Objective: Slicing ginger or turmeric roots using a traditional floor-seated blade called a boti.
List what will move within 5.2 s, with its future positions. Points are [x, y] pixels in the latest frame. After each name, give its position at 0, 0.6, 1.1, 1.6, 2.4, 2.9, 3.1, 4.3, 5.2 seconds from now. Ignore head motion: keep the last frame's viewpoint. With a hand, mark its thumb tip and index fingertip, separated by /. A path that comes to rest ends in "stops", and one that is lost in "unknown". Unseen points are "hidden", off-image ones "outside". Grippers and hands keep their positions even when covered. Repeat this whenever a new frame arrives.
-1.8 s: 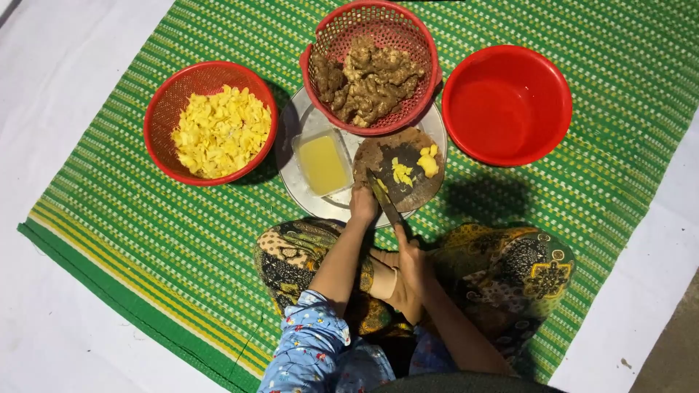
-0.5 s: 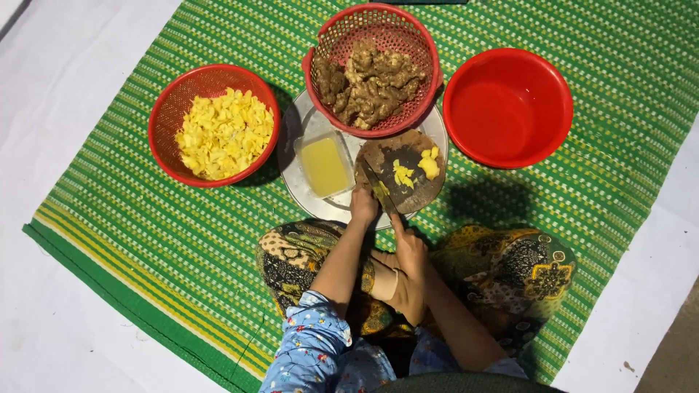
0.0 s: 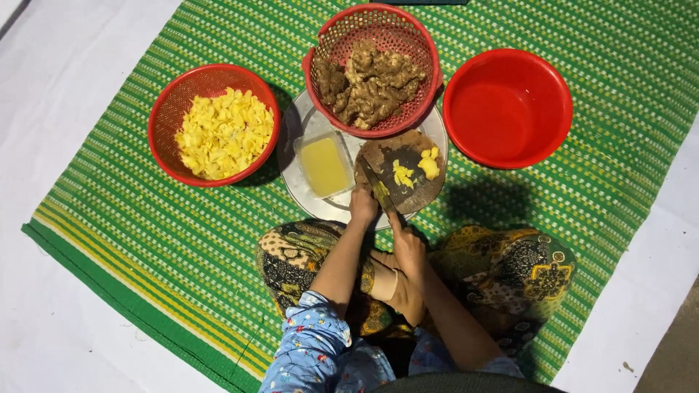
knife with dark blade: [381, 192] [384, 196] [385, 201] [386, 198] [382, 192] [383, 194] [388, 199] [391, 206] [385, 198]
right hand: [401, 238]/[395, 212] [404, 243]/[396, 219] [407, 248]/[399, 221] [405, 243]/[396, 217] [404, 234]/[396, 211] [407, 237]/[397, 210] [410, 240]/[401, 215] [401, 245]/[404, 228] [404, 241]/[397, 218]

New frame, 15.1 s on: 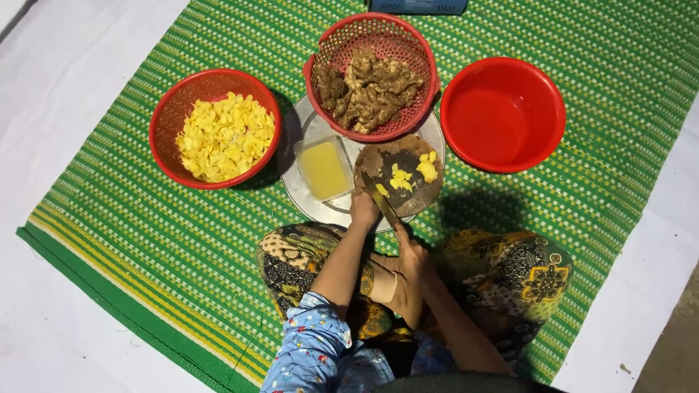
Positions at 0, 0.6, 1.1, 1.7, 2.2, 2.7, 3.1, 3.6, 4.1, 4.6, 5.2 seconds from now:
left hand: [375, 202]/[371, 197] [375, 204]/[370, 200] [373, 206]/[370, 201] [371, 204]/[371, 199] [376, 202]/[373, 194] [377, 198]/[374, 192] [387, 194]/[372, 182] [382, 198]/[374, 189] stops
right hand: [403, 247]/[398, 223] [405, 250]/[400, 225] [402, 245]/[397, 222] [402, 241]/[395, 216] [402, 246]/[398, 222] [400, 250]/[397, 230] [408, 247]/[405, 227] [401, 245]/[400, 229] [404, 257]/[404, 234] [402, 231]/[401, 242] [405, 239]/[403, 247]

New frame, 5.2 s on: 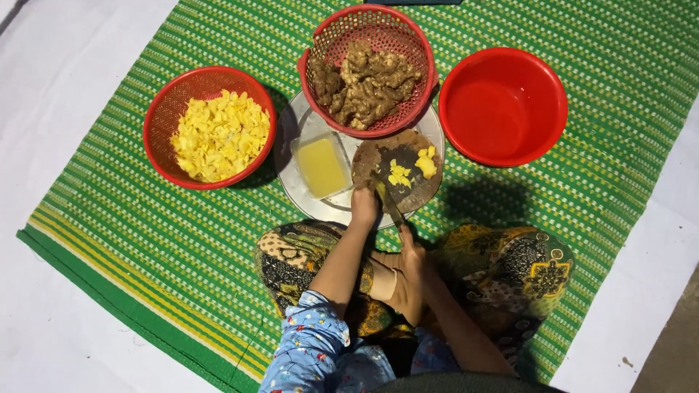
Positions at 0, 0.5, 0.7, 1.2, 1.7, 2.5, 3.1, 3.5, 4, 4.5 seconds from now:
right hand: [401, 237]/[399, 245] [405, 255]/[404, 232] [399, 249]/[398, 226] [400, 251]/[398, 229] [398, 250]/[397, 225] [401, 261]/[400, 236] [402, 253]/[399, 225] [399, 238]/[396, 223] [387, 247]/[393, 222] [404, 259]/[402, 233]

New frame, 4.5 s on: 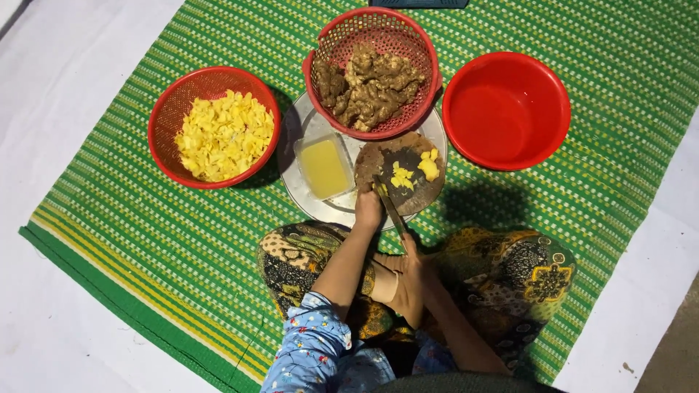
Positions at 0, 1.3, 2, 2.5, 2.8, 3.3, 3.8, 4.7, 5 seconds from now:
right hand: [404, 259]/[403, 232] [404, 258]/[402, 232] [397, 242]/[396, 217] [383, 250]/[394, 225] [404, 259]/[403, 235] [410, 269]/[404, 238] [405, 265]/[400, 237] [395, 238]/[394, 229] [408, 257]/[406, 233]

